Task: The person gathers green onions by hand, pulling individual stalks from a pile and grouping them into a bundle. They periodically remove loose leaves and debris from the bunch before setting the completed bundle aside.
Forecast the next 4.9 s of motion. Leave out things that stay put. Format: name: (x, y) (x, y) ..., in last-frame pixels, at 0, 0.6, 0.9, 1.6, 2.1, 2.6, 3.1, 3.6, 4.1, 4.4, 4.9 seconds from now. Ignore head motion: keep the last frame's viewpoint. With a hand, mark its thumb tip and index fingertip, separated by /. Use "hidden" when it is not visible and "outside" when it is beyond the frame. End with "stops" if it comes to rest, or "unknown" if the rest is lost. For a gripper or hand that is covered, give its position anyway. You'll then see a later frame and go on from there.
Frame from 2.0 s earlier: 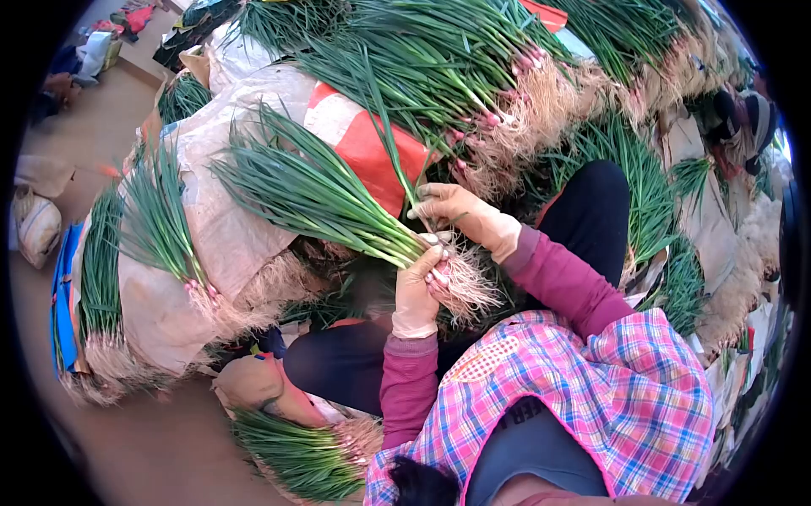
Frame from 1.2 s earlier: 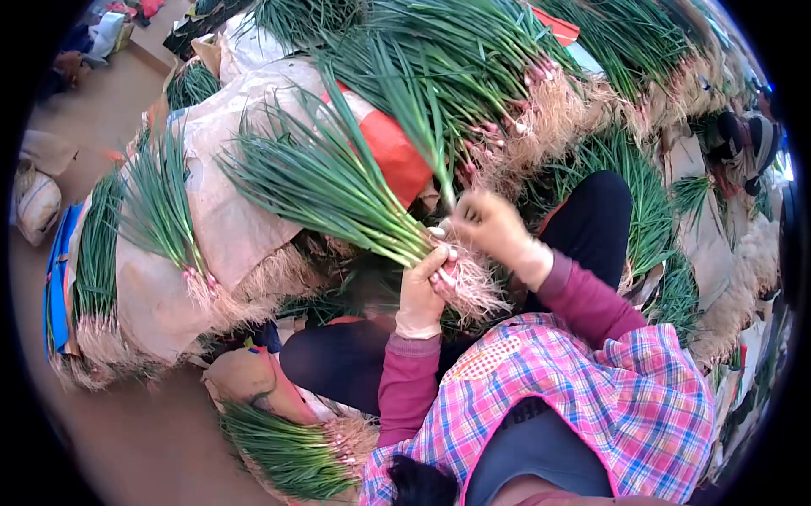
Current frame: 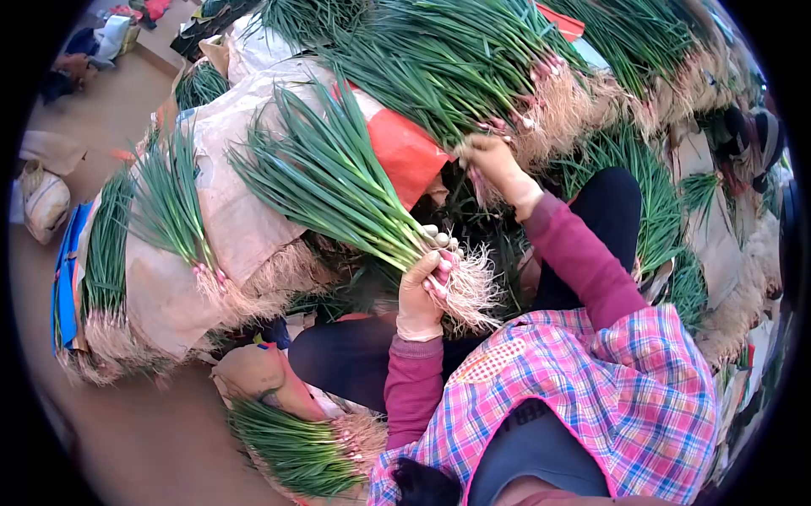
bundle of green onions: (364, 213) (372, 211) (390, 218) (396, 199) (399, 195) (399, 205) (398, 206) (400, 208) (394, 208) (382, 212) (373, 213)
green onion stalk: (446, 126) (486, 104) (691, 177) (637, 213) hidden hidden hidden hidden hidden hidden hidden
handful of green onions: hidden hidden hidden (628, 194) (639, 184) (657, 244) (670, 244) (670, 244) (670, 244) hidden hidden
left hand: (437, 253)/(432, 227) (432, 253)/(433, 229) (436, 247)/(435, 224) (441, 236)/(441, 218) (440, 232)/(443, 218) (443, 230)/(446, 217) (443, 236)/(441, 216) (442, 239)/(441, 221) (437, 240)/(440, 221) (439, 241)/(434, 220) (436, 245)/(430, 220)
right hand: (456, 146)/(457, 151) (504, 124)/(500, 128) (679, 199)/(676, 195) (615, 213)/(642, 225) (627, 210)/(628, 194) (635, 258)/(640, 246) (591, 257)/(595, 253) (623, 231)/(619, 221) (546, 237)/(544, 227) (543, 174)/(545, 170) (460, 312)/(461, 310)

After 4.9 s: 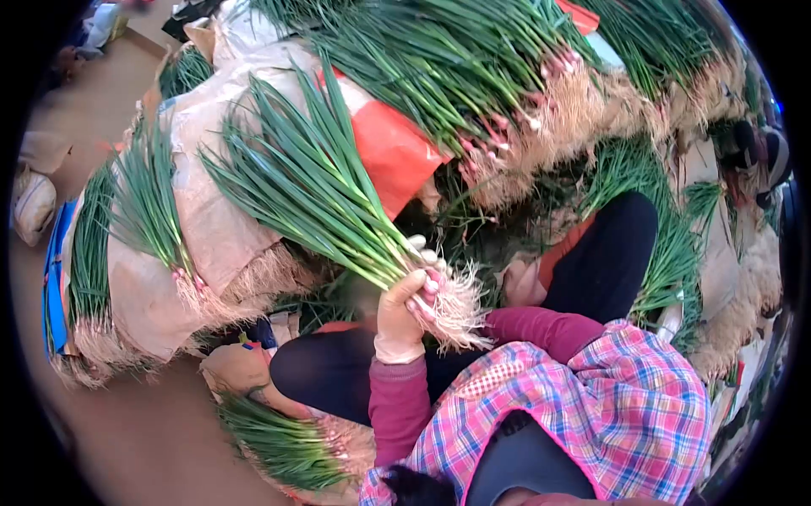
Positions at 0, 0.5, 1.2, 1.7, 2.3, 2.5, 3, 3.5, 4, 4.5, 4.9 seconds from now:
bundle of green onions: (348, 225) (332, 214) (350, 224) (341, 228) (354, 227) (346, 237) (346, 234) (342, 247) (356, 223) (355, 240) (343, 240)
green onion stalk: hidden (437, 111) (406, 161) hidden hidden hidden hidden hidden hidden hidden hidden
green onion stalk: hidden hidden hidden (437, 121) (410, 174) (400, 185) hidden hidden hidden hidden hidden
green onion stalk: hidden hidden hidden hidden hidden hidden (420, 153) (381, 206) hidden hidden hidden
left hand: (420, 266)/(415, 231) (411, 256)/(413, 219) (440, 257)/(448, 256) (414, 283)/(419, 233) (431, 266)/(434, 243) (415, 296)/(416, 261) (431, 263)/(434, 238) (400, 310)/(394, 274) (426, 267)/(431, 244) (431, 287)/(425, 264) (410, 282)/(412, 253)
right hand: (448, 310)/(449, 307) (454, 136)/(464, 133) (429, 202)/(422, 210) (459, 151)/(468, 149) (438, 214)/(429, 220) (427, 223)/(429, 229) (440, 189)/(438, 195) (456, 272)/(456, 269) (448, 229)/(448, 225) (429, 185)/(428, 187) (446, 184)/(446, 188)

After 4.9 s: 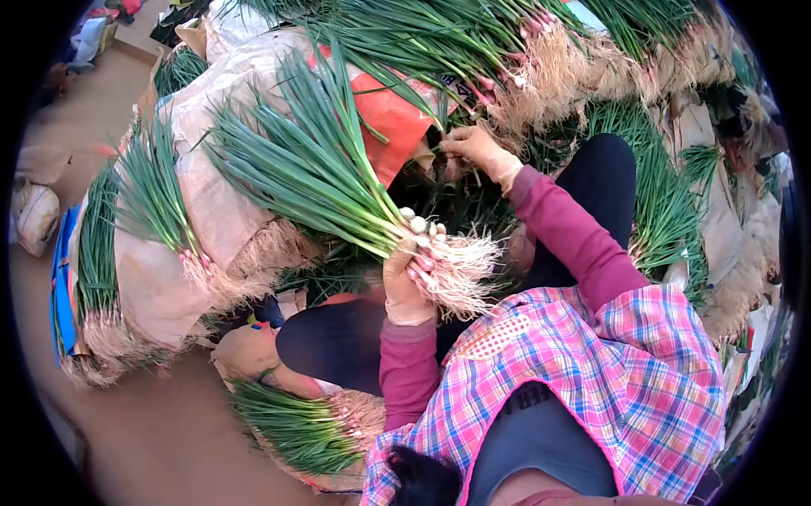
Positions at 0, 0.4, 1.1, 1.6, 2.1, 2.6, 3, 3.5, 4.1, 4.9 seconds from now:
bundle of green onions: (347, 200) (362, 199) (349, 208) (352, 208) (357, 204) (356, 202) (350, 204) (364, 194) (342, 202) (357, 206)
green onion stalk: hidden hidden (425, 123) (425, 123) (473, 157) (457, 131) (382, 171) hidden hidden hidden
green onion stalk: hidden hidden hidden hidden hidden hidden hidden hidden (454, 71) (408, 156)
left hand: (413, 236)/(413, 211) (434, 235)/(435, 213) (420, 260)/(416, 229) (431, 230)/(427, 203) (421, 241)/(412, 214) (436, 237)/(441, 222) (420, 240)/(417, 210) (444, 227)/(450, 212) (421, 241)/(418, 196) (430, 243)/(434, 214)
right hand: (443, 153)/(444, 157) (416, 187)/(407, 182) (458, 149)/(452, 156) (459, 189)/(460, 183) (501, 209)/(506, 197) (445, 178)/(435, 183) (444, 183)/(452, 169) (435, 158)/(431, 159) (471, 102)/(484, 96) (459, 132)/(462, 137)

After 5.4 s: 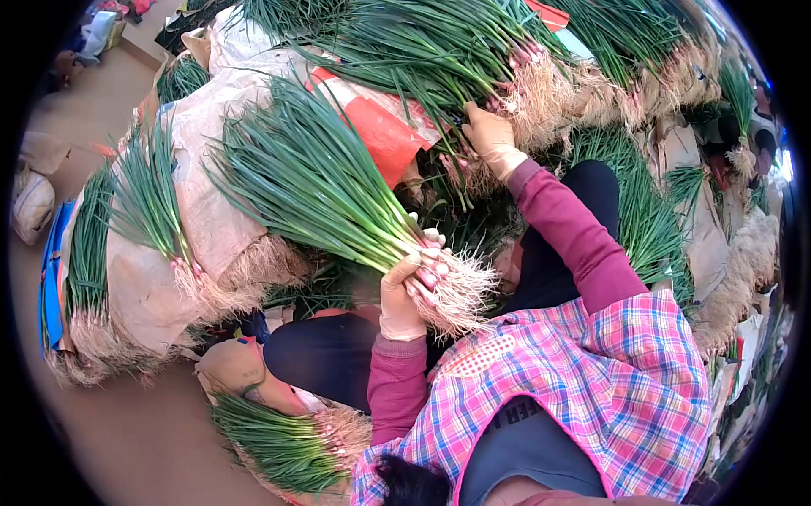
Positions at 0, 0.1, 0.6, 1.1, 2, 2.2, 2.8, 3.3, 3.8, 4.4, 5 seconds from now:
bundle of green onions: (348, 215) (352, 219) (358, 207) (364, 214) (356, 198) (359, 210) (351, 216) (355, 218) (352, 213) (347, 216) (354, 208)
green onion stalk: (444, 108) (444, 118) (479, 160) (611, 184) hidden hidden hidden hidden hidden hidden hidden
green onion stalk: hidden hidden hidden hidden (480, 87) (428, 134) (412, 158) (401, 166) hidden hidden hidden
green onion stalk: hidden hidden hidden hidden hidden hidden hidden (434, 142) (413, 155) (410, 164) hidden
left hand: (418, 260)/(416, 218) (418, 259)/(415, 218) (419, 256)/(414, 218) (413, 261)/(407, 217) (428, 236)/(435, 201) (430, 241)/(441, 220) (412, 259)/(420, 223) (422, 250)/(439, 221) (409, 257)/(424, 225) (417, 253)/(429, 223) (420, 255)/(439, 252)
right hand: (460, 126)/(469, 107) (450, 123)/(460, 108) (499, 175)/(494, 172) (619, 196)/(628, 199) (481, 144)/(488, 141) (452, 189)/(449, 181) (439, 211)/(440, 206) (416, 159)/(409, 154) (445, 145)/(453, 146) (473, 245)/(474, 234) (409, 212)/(402, 206)

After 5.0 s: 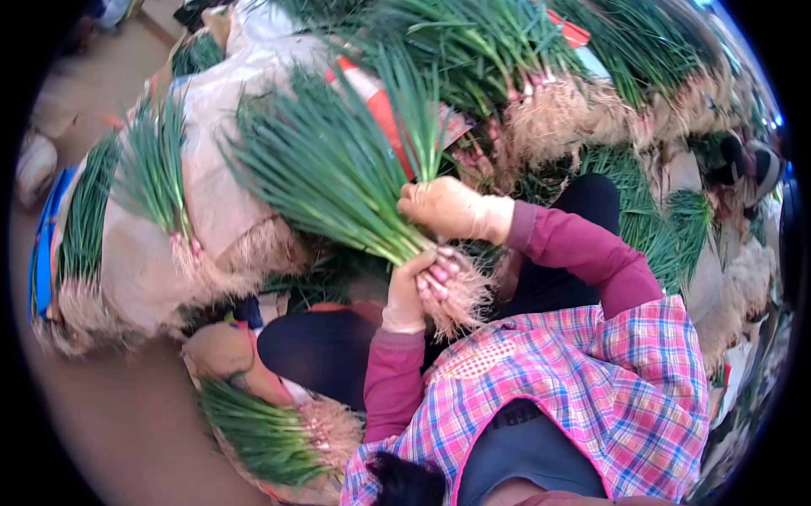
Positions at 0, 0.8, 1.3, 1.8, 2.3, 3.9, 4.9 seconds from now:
bundle of green onions: (364, 205) (376, 204) (367, 235) (342, 239) (363, 234) (354, 230) (375, 204)
left hand: (426, 256)/(444, 254) (444, 245)/(458, 233) (409, 284)/(407, 242) (374, 288)/(380, 234) (411, 279)/(427, 258) (395, 286)/(414, 236) (433, 258)/(445, 237)
right hand: (417, 213)/(411, 206) (443, 192)/(438, 186) (452, 260)/(459, 258) (468, 238)/(472, 235) (419, 198)/(429, 195) (445, 224)/(455, 243) (428, 196)/(428, 207)

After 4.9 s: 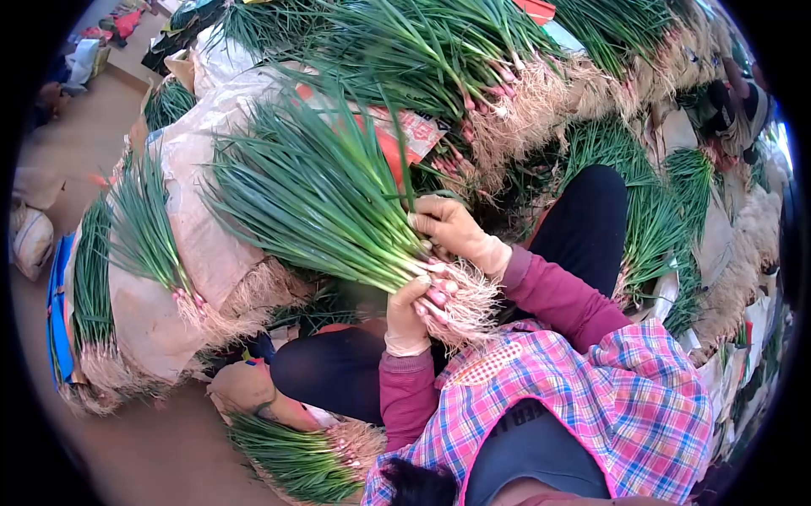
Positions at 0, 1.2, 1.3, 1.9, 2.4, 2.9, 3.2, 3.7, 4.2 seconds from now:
bundle of green onions: (355, 231) (249, 283) (241, 273) (352, 202) (337, 223) (351, 223) (338, 235) (357, 222) (354, 224)
left hand: (421, 279)/(433, 252) (260, 328)/(268, 272) (293, 301)/(304, 225) (411, 247)/(415, 210) (402, 261)/(403, 205) (406, 274)/(421, 241) (379, 286)/(386, 223) (407, 269)/(423, 246) (406, 271)/(421, 252)
right hand: (411, 211)/(412, 222) (507, 221)/(496, 207) (479, 141)/(483, 127) (436, 140)/(438, 141) (445, 124)/(440, 129) (425, 184)/(419, 190) (438, 177)/(442, 171) (420, 189)/(412, 187) (426, 188)/(418, 190)

